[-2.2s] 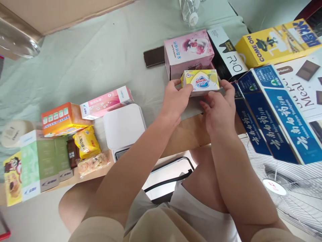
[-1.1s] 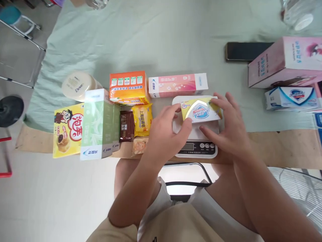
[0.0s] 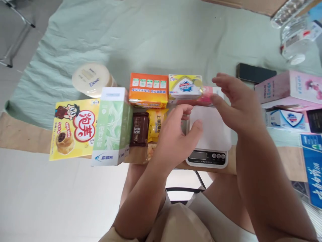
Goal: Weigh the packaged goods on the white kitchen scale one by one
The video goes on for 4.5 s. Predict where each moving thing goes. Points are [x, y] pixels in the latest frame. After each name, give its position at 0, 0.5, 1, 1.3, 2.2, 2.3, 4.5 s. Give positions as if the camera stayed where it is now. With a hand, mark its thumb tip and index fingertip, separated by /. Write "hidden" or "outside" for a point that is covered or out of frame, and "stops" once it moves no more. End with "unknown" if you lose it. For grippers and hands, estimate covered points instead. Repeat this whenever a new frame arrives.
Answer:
white and blue Safeguard soap box: [286, 120] [299, 120] [281, 125] [280, 126] [226, 89] [219, 90] [220, 84]
pink glass cup box: [292, 90] [292, 90] [292, 90] [292, 90] [292, 90] [292, 90] [282, 102]
left hand: [199, 121]/[195, 112] [278, 144]/[269, 132] [288, 143]/[264, 126] [289, 142]/[270, 121] [242, 89]/[228, 72] [220, 86]/[211, 73] [276, 99]/[280, 89]
right hand: [209, 100]/[209, 84] [265, 125]/[277, 115] [279, 126]/[288, 118] [269, 128]/[276, 118] [229, 100]/[229, 86] [225, 102]/[224, 86] [292, 110]/[292, 107]

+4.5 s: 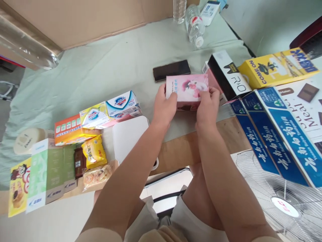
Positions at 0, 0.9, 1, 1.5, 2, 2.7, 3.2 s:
pink glass cup box: [187, 91] [186, 92] [192, 88] [114, 139] [130, 137] [121, 143] [126, 140]
left hand: [173, 94]/[174, 84] [172, 90]/[181, 87] [173, 89]/[182, 86] [83, 162]/[104, 135] [81, 167]/[88, 141] [92, 163]/[104, 141] [94, 159]/[105, 138]
right hand: [201, 93]/[204, 89] [199, 94]/[203, 88] [203, 94]/[205, 88] [145, 150]/[136, 120] [145, 148]/[144, 122] [135, 162]/[133, 126] [138, 163]/[139, 123]

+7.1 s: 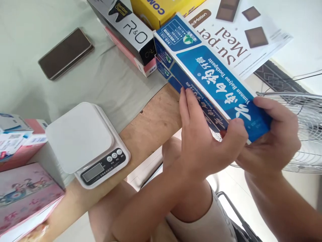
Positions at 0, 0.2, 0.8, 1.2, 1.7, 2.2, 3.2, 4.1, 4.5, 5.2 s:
blue Yunnan Baiyao toothpaste box: [211, 82] [220, 89] [11, 182] [40, 161] [40, 161] [39, 168] [47, 207] [53, 193] stops
blue Yunnan Baiyao toothpaste box: [170, 75] [170, 75] [170, 75] [170, 75] [170, 75] [170, 75] [170, 75] [170, 75] [170, 75] [190, 127]
right hand: [216, 136]/[261, 96] [233, 178]/[293, 162] [73, 206]/[32, 228] [91, 192]/[79, 158] [100, 187]/[83, 156] [99, 191]/[60, 193] [87, 236]/[66, 231] [130, 233]/outside unknown

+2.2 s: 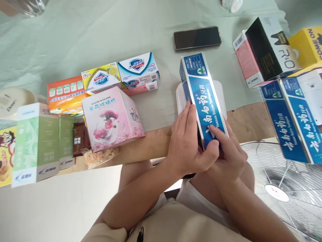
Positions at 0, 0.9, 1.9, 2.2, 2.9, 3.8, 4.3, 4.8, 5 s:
blue Yunnan Baiyao toothpaste box: [203, 102] [150, 131] [150, 124] stops
blue Yunnan Baiyao toothpaste box: [292, 121] [292, 121] [292, 121] [292, 121] [303, 133] [206, 103] [207, 101] [157, 141] [144, 136]
left hand: [218, 143]/[198, 103] [163, 176]/[148, 156] [241, 198]/[257, 199] outside/[286, 138] outside/[301, 152] [239, 161]/[207, 115] [262, 170]/[215, 114] [177, 200]/[173, 157] [158, 181]/[159, 156]
right hand: [198, 142]/[210, 126] [157, 170]/[154, 156] [243, 178]/[254, 170] unknown

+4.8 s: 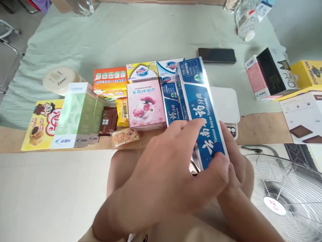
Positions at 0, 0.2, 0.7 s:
blue Yunnan Baiyao toothpaste box: [202, 113] [185, 113] [178, 114]
left hand: [220, 152]/[210, 129] [200, 144]/[194, 132] [178, 121]/[180, 109]
right hand: [214, 151]/[219, 120] [198, 146]/[201, 119] [188, 152]/[191, 117]

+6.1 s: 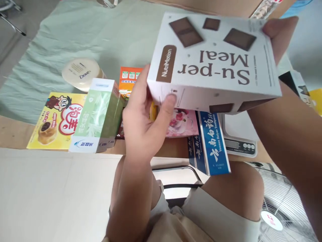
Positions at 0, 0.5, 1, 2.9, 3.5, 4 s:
white Super Meal box: [214, 62] [191, 66] stops
black and silver R&O box: [294, 84] [294, 84] hidden [281, 102] [251, 118] [258, 118]
left hand: [180, 102]/[168, 61] [177, 103]/[148, 63] [180, 119]/[180, 84] [284, 126]/[273, 119] [247, 130]/[226, 113] [269, 138]/[242, 114]

